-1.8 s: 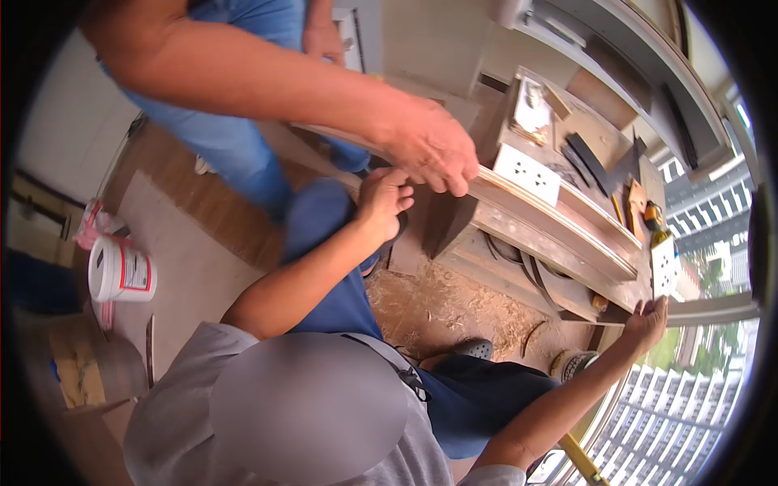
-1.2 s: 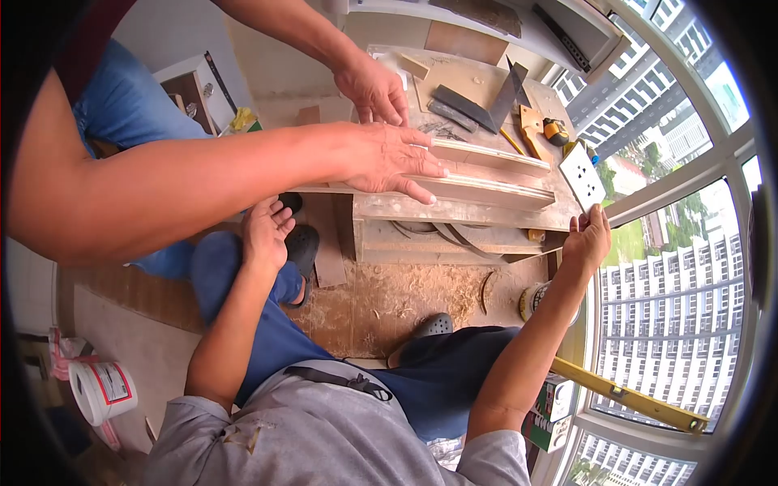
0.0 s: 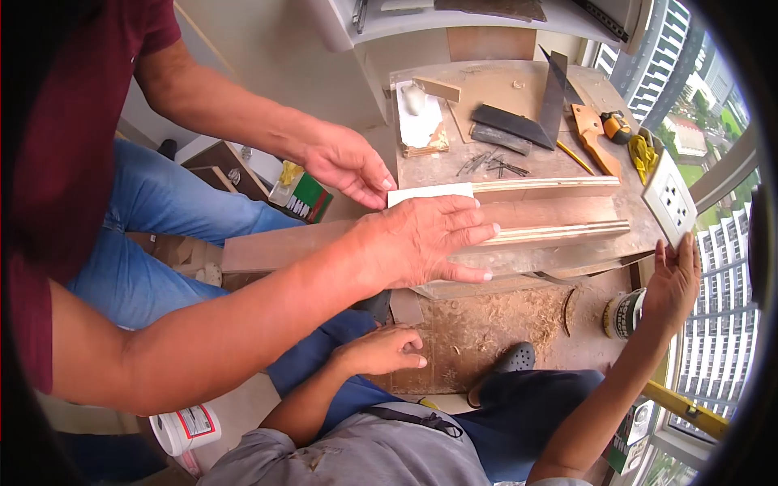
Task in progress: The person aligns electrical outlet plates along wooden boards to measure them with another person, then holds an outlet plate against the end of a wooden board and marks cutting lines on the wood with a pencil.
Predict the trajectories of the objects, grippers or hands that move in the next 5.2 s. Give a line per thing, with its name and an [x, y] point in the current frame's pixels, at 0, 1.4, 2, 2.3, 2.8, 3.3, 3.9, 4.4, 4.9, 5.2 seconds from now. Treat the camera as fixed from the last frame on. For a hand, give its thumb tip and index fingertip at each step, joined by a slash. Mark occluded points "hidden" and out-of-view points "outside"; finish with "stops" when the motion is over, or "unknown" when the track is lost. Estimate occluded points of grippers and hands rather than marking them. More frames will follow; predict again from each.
white outlet plate: [670, 199] [655, 188] [657, 186] [645, 181] [527, 201] stops
short plywood strip: [535, 234] [535, 234] [535, 234] [517, 236] [475, 240] [574, 247] [530, 281] [633, 278] [657, 238] [648, 230]
left hand: [423, 361]/[417, 344] [413, 299]/[483, 260] [575, 235]/[573, 231] [462, 176]/[452, 180] [446, 244]/[435, 228] [532, 229]/[527, 228] [544, 247]/[553, 240] [563, 335]/[551, 321] [416, 320]/[404, 290] [369, 289]/[355, 264]
right hand: [690, 238]/[686, 230] [682, 230]/[679, 223] [684, 228]/[680, 221] [674, 217]/[670, 210] [651, 183]/[640, 173] [644, 206]/[642, 196] [580, 272]/[602, 222] [688, 247]/[660, 236] [656, 203]/[672, 210] [644, 190]/[666, 199]

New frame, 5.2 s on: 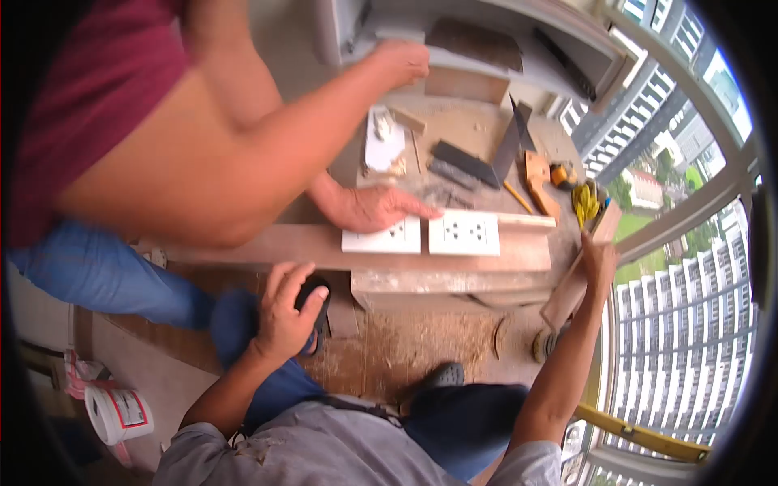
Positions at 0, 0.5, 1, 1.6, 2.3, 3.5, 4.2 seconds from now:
white outlet plate: hidden hidden [540, 202] [528, 232] stops
left hand: [320, 289]/[311, 265] [320, 286]/[312, 267] [322, 295]/[311, 270] [310, 285]/[298, 262] [299, 260]/[295, 257] [303, 275]/[298, 250] [503, 246]/[526, 252]
right hand: [581, 232]/[602, 242] [542, 117]/[547, 115] [580, 224]/[575, 219] [569, 239]/[564, 238] [559, 229]/[550, 231] [557, 227]/[553, 221] [558, 228]/[553, 220]

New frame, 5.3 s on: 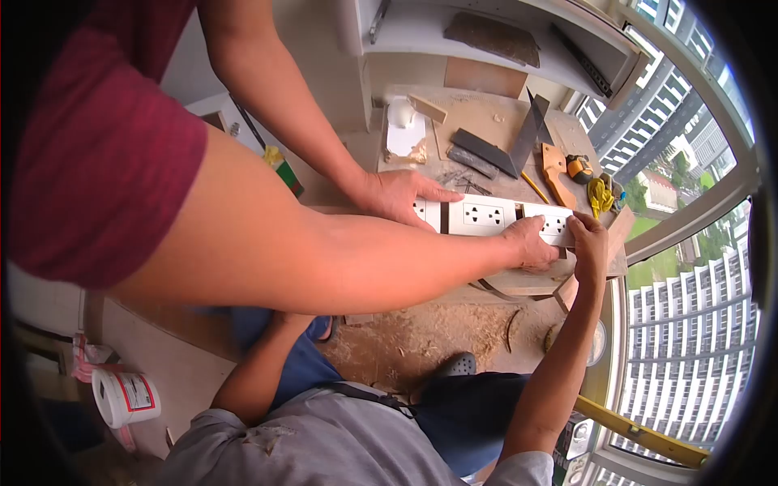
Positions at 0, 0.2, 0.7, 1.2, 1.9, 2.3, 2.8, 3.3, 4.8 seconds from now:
white outlet plate: [550, 225] [546, 223] [547, 224] [543, 223] [536, 221] [537, 220] [536, 220] [535, 221] [529, 218]
long thin wooden board: [377, 228] [377, 228] [377, 228] [377, 228] [377, 228] [377, 228] [377, 228] [377, 228] [441, 284]
left hand: [360, 265]/[351, 242] [327, 265]/[318, 240] [347, 256]/[340, 228] [361, 239]/[343, 215] [353, 241]/[349, 219] [345, 235]/[347, 220] [362, 243]/[350, 216] [370, 250]/[362, 232] [469, 289]/[437, 235]
right hand: [571, 214]/[567, 209] [573, 214]/[570, 210] [571, 215]/[568, 212] [564, 213]/[568, 208] [557, 209]/[564, 201] [558, 209]/[559, 202] [559, 210]/[557, 206] [559, 211]/[558, 203] [567, 217]/[565, 211]

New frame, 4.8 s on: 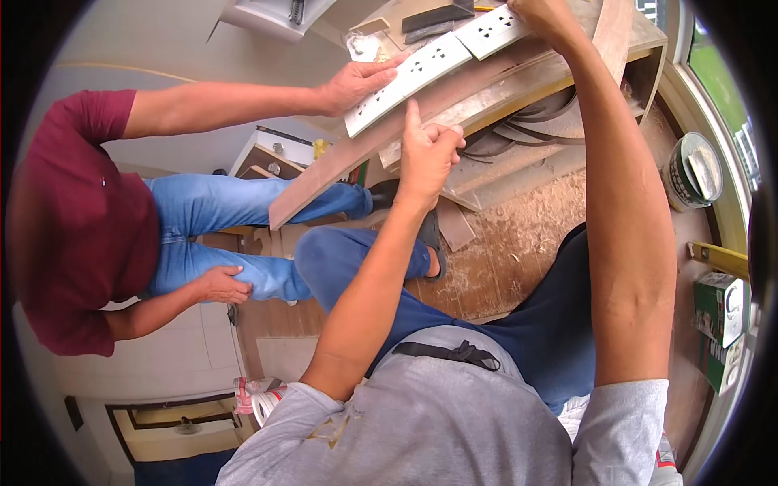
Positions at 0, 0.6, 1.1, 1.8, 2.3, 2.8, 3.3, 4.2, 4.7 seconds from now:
white outlet plate: [374, 107] [374, 107] [374, 107] [374, 107] [374, 107] [374, 107] [374, 107] [346, 118] [330, 122]
white outlet plate: [435, 61] [435, 61] [435, 61] [435, 61] [435, 61] [435, 61] [435, 61] [420, 82] [418, 84]
white outlet plate: [492, 32] [497, 31] [500, 32] [495, 35] [508, 32] [510, 31] [515, 31] [454, 58] [453, 64]
long thin wooden board: [395, 128] [387, 127] [390, 124] [402, 117] [371, 135] [366, 140] [369, 134] [378, 125] [378, 125]
left hand: [460, 126]/[412, 102] [452, 121]/[412, 102] [453, 118]/[409, 99] [455, 113]/[422, 101] [446, 120]/[413, 104] [445, 120]/[410, 109] [424, 104]/[414, 107] [388, 100]/[424, 99] [353, 112]/[347, 117]
right hand: [520, 3]/[521, 2] [521, 2]/outside outside outside [506, 1]/outside [508, 1]/[509, 0] outside [423, 37]/[433, 43] [419, 39]/[427, 41]

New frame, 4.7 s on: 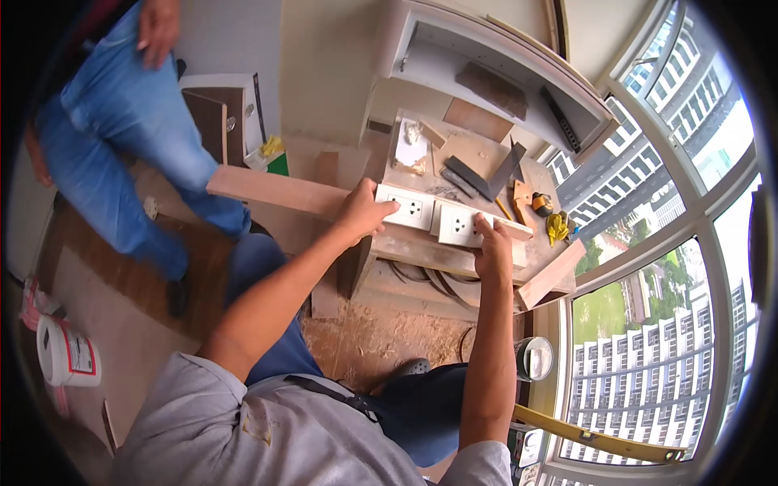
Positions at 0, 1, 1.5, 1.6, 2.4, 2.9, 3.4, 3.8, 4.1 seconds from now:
white outlet plate: [406, 208] [439, 65] hidden hidden hidden hidden [419, 59] stops
white outlet plate: [439, 219] [476, 83] hidden hidden hidden hidden hidden hidden hidden
white outlet plate: [464, 226] [489, 87] hidden hidden hidden hidden [446, 68] stops
long thin wooden board: [346, 204] [346, 204] [346, 204] [346, 204] [346, 204] [374, 216] [366, 207] [369, 210] [365, 214]
left hand: [398, 199]/[381, 190] [437, 67]/[430, 65] unknown
right hand: [480, 210]/[476, 210] [505, 83]/[505, 87] unknown

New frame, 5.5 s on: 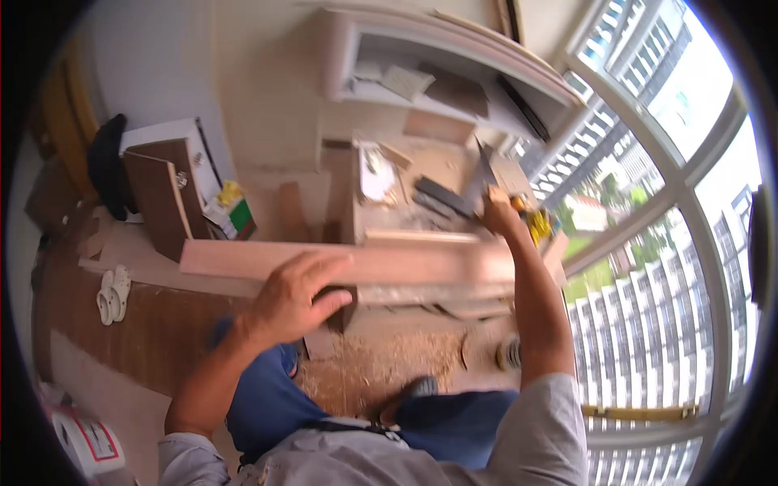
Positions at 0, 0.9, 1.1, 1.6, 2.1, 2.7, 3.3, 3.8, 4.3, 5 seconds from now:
white outlet plate: [407, 81] [415, 84] [417, 86] [513, 231] [488, 260] [465, 250] [488, 254] [490, 259] stops
short plywood strip: [554, 255] [554, 255] [554, 255] [554, 255] [554, 255] [554, 255] [554, 255] [554, 255] [554, 255] [538, 276]
yellow pencil: hidden [550, 257] [556, 257] [527, 238] [525, 244] [490, 230] [516, 234] [524, 235] [502, 233] [550, 274]
left hand: [347, 295]/[350, 256] [398, 78]/[413, 66] [405, 77]/[409, 72] [494, 218]/[495, 207] [439, 255]/[445, 225] [444, 269]/[448, 230] [453, 268]/[451, 233] stops
right hand: [481, 209]/[486, 200] [537, 263]/[529, 270] [542, 259]/[535, 265] [524, 247]/[530, 233] [505, 255]/[502, 258] [480, 246]/[475, 250] [515, 254]/[508, 256] [524, 256]/[517, 258] [512, 255]/[505, 255] [541, 281]/[542, 289]

